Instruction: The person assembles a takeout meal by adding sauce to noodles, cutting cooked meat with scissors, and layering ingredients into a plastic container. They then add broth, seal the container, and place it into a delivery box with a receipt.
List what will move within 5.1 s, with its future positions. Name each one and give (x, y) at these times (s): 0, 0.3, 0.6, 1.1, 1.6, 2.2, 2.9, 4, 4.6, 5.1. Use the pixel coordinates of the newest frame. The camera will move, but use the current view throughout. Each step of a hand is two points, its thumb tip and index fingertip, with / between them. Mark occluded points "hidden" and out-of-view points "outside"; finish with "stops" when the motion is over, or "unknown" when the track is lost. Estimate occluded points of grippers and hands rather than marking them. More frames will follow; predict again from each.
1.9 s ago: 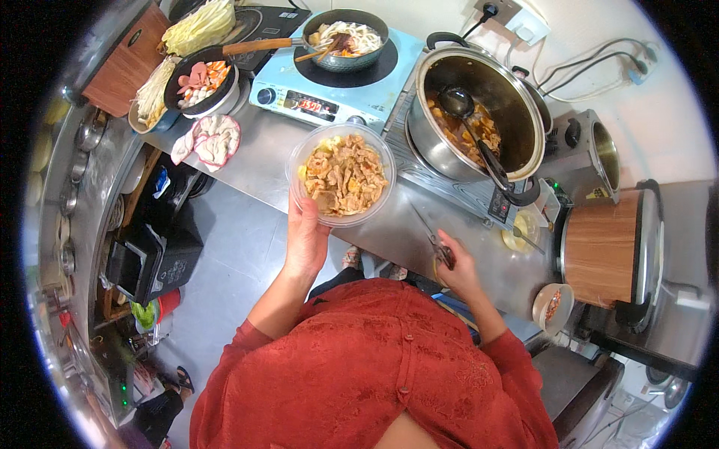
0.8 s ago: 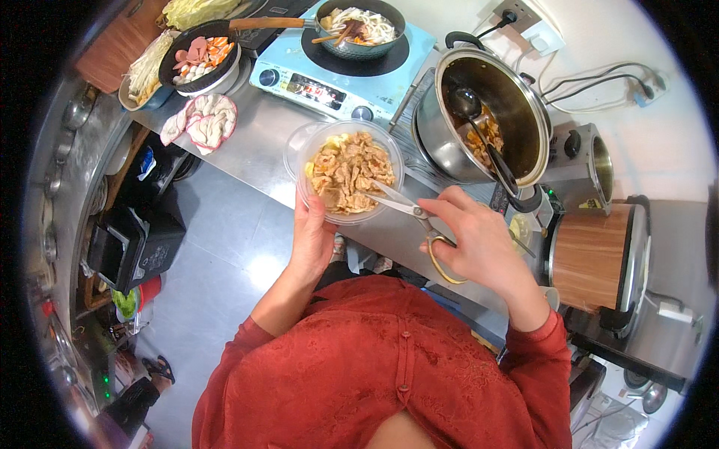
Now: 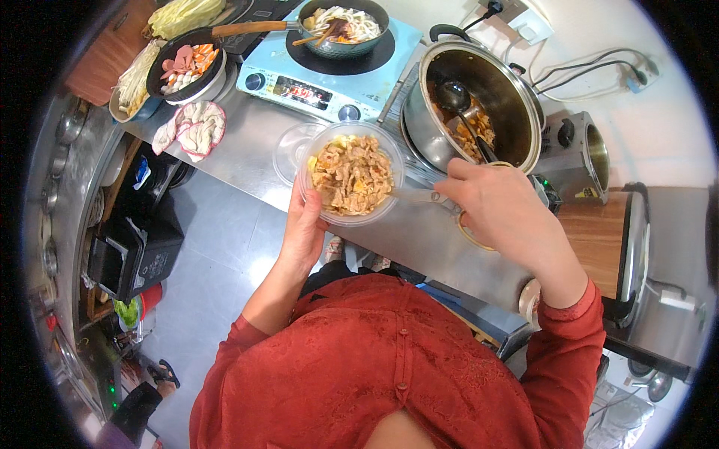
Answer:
clear plastic container of meat: (352, 174) (352, 174) (351, 175) (363, 179) (362, 174) (377, 184) (358, 185) (352, 168) (361, 160) (381, 147)
metal scissors with gold handles: (440, 199) (434, 195) (438, 205) (433, 200) (442, 214) (452, 181) (461, 245) (440, 242) stops
black ladle with metal shaft: (471, 131) (471, 131) (471, 131) (471, 131) (471, 131) (471, 131) (471, 131) (508, 118) (502, 137) (506, 144)
left hand: (308, 189)/(316, 160) (307, 187)/(318, 161) (304, 188)/(320, 161) (314, 193)/(329, 159) (312, 186)/(330, 160) (327, 196)/(344, 160) (311, 183)/(332, 174) (303, 177)/(325, 156) (311, 170)/(332, 149) (334, 156)/(347, 134)
right hand: (467, 206)/(461, 199) (465, 212)/(449, 192) (470, 228)/(450, 197) (458, 214)/(449, 200) (467, 234)/(461, 217) (470, 209)/(465, 181) (467, 272)/(468, 242) (521, 143)/(523, 130) (544, 146)/(535, 140) (581, 177)/(565, 161)

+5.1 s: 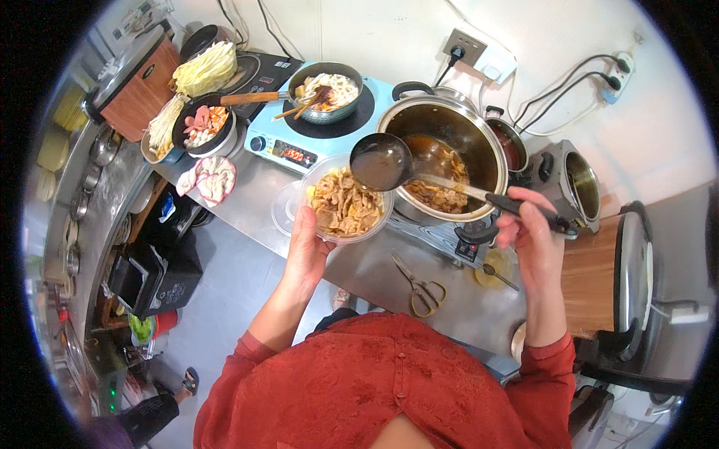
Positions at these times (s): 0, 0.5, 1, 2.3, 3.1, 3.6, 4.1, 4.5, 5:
clear plastic container of meat: (346, 200) (341, 186) (325, 192) (343, 190) (328, 198) (348, 201) (337, 188) (325, 181) (334, 176)
black ladle with metal shaft: (452, 185) (459, 181) (476, 164) (466, 182) (471, 179) (454, 189) (468, 175) (472, 168) (478, 174)
left hand: (301, 207)/(323, 189) (293, 196)/(319, 180) (276, 200)/(300, 186) (295, 196)/(319, 181) (280, 205)/(305, 191) (299, 205)/(325, 188) (287, 193)/(316, 181) (274, 182)/(304, 175) (286, 174)/(315, 169)
right hand: (526, 203)/(512, 190) (487, 256)/(487, 238) (498, 184)/(494, 175) (498, 258)/(498, 241) (514, 186)/(506, 180) (530, 220)/(518, 204) (504, 243)/(503, 228) (487, 196)/(487, 185) (535, 199)/(527, 188)

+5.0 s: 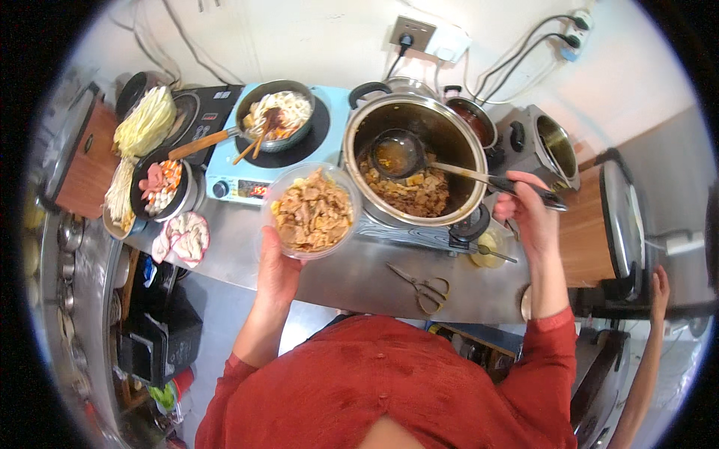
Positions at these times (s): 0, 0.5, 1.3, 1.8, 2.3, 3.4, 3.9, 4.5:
clear plastic container of meat: (311, 210) (318, 210) (327, 151) (324, 138) (339, 142) (344, 115) (327, 118) hidden
black ladle with metal shaft: (458, 172) (410, 220) (494, 139) (492, 136) (493, 146) (510, 157) (504, 175) (492, 144)
left hand: (263, 225)/(288, 205) (266, 220)/(289, 198) (268, 157)/(300, 145) (264, 137)/(296, 129) (276, 136)/(309, 132) (286, 113)/(318, 108) (267, 121)/(301, 111) unknown
right hand: (520, 185)/(509, 174) (473, 299)/(471, 275) (489, 167)/(490, 155) (487, 161)/(489, 152) (509, 152)/(508, 151) (554, 184)/(548, 174) (509, 229)/(512, 217) (491, 166)/(492, 158)

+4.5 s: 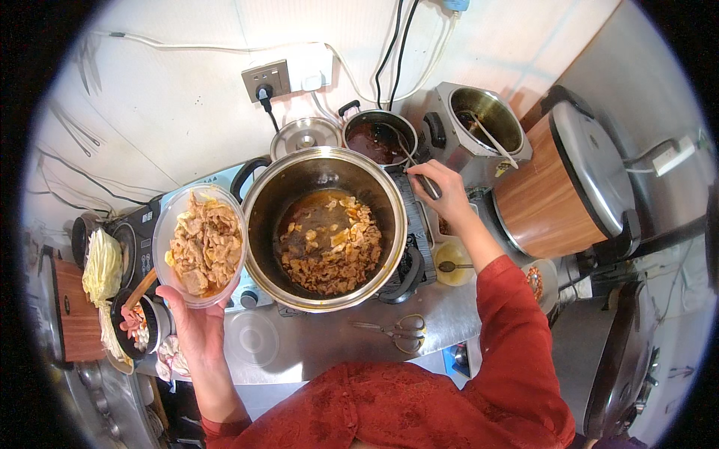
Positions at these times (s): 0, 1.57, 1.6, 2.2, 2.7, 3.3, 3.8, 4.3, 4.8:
clear plastic container of meat: hidden (189, 285) (189, 287) (187, 293) (197, 279) (221, 262) (232, 264) (231, 258) (230, 267)
black ladle with metal shaft: (408, 155) (426, 154) (423, 160) (366, 222) (405, 148) (417, 152) (423, 138) (386, 216) (373, 219)
right hand: (416, 180)/(414, 171) (496, 157)/(484, 152) (498, 162)/(484, 157) (408, 284)/(397, 279) (413, 164)/(412, 155) (441, 150)/(440, 148) (472, 140)/(465, 137) (456, 227)/(449, 212) (470, 231)/(458, 212)

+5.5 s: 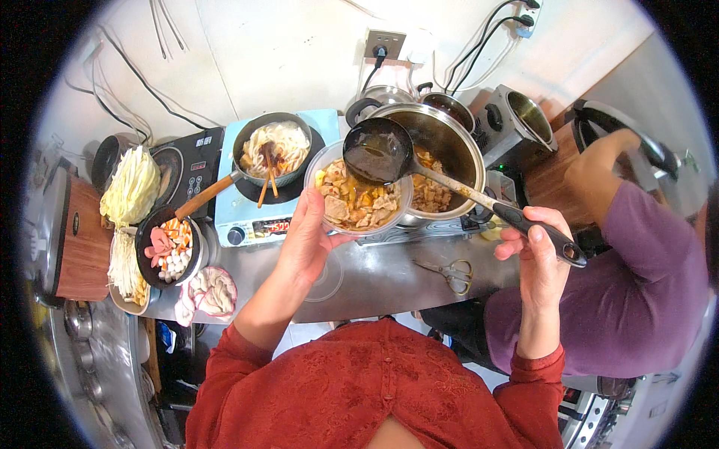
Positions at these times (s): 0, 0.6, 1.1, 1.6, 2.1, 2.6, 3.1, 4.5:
clear plastic container of meat: (358, 193) (346, 183) (319, 178) (321, 186) (323, 188) (337, 199) (353, 195) (310, 192)
black ladle with metal shaft: (454, 185) (465, 188) (451, 169) (446, 176) (445, 173) (473, 169) (452, 171) (480, 121)
left hand: (312, 188)/(334, 179) (301, 187)/(320, 175) (266, 189)/(292, 176) (266, 195)/(291, 183) (269, 201)/(293, 186) (292, 207)/(311, 193) (310, 196)/(325, 179) (254, 210)/(285, 191)
right hand: (536, 225)/(527, 206) (508, 210)/(504, 201) (461, 193)/(461, 181) (475, 187)/(473, 179) (477, 176)/(473, 171) (545, 183)/(533, 171) (534, 215)/(523, 196) (486, 130)/(488, 126)

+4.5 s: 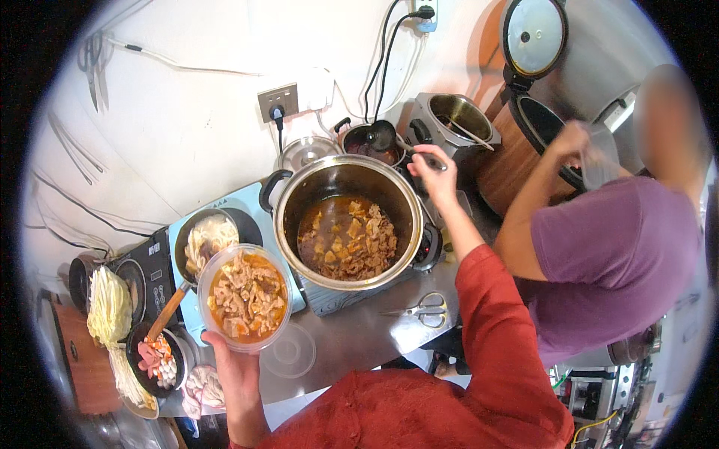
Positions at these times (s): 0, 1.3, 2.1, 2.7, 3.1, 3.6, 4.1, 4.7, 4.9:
clear plastic container of meat: (245, 297) (264, 285) (261, 288) (293, 316) (277, 368) (242, 399) (223, 397) (220, 394) (218, 393)
black ladle with metal shaft: (406, 147) (341, 234) (225, 375) (310, 283) (295, 301) (213, 357) stops
pair of wooden chopsticks: (210, 292) (210, 292) (210, 292) (210, 292) (210, 292) (200, 281) (204, 243) (211, 232) (215, 221)
left hand: (199, 334)/(225, 301) (222, 312)/(244, 280) (221, 313)/(240, 277) (253, 342)/(265, 302) (245, 401)/(258, 358) (224, 437)/(232, 399) (209, 437)/(218, 400) unknown
right hand: (414, 156)/(415, 150) (493, 196)/(473, 183) (438, 309)/(437, 278) (411, 265)/(407, 251) (403, 282)/(368, 274) (216, 305)/(206, 294) (199, 252)/(208, 243) (202, 232)/(214, 238) (206, 220)/(216, 222)

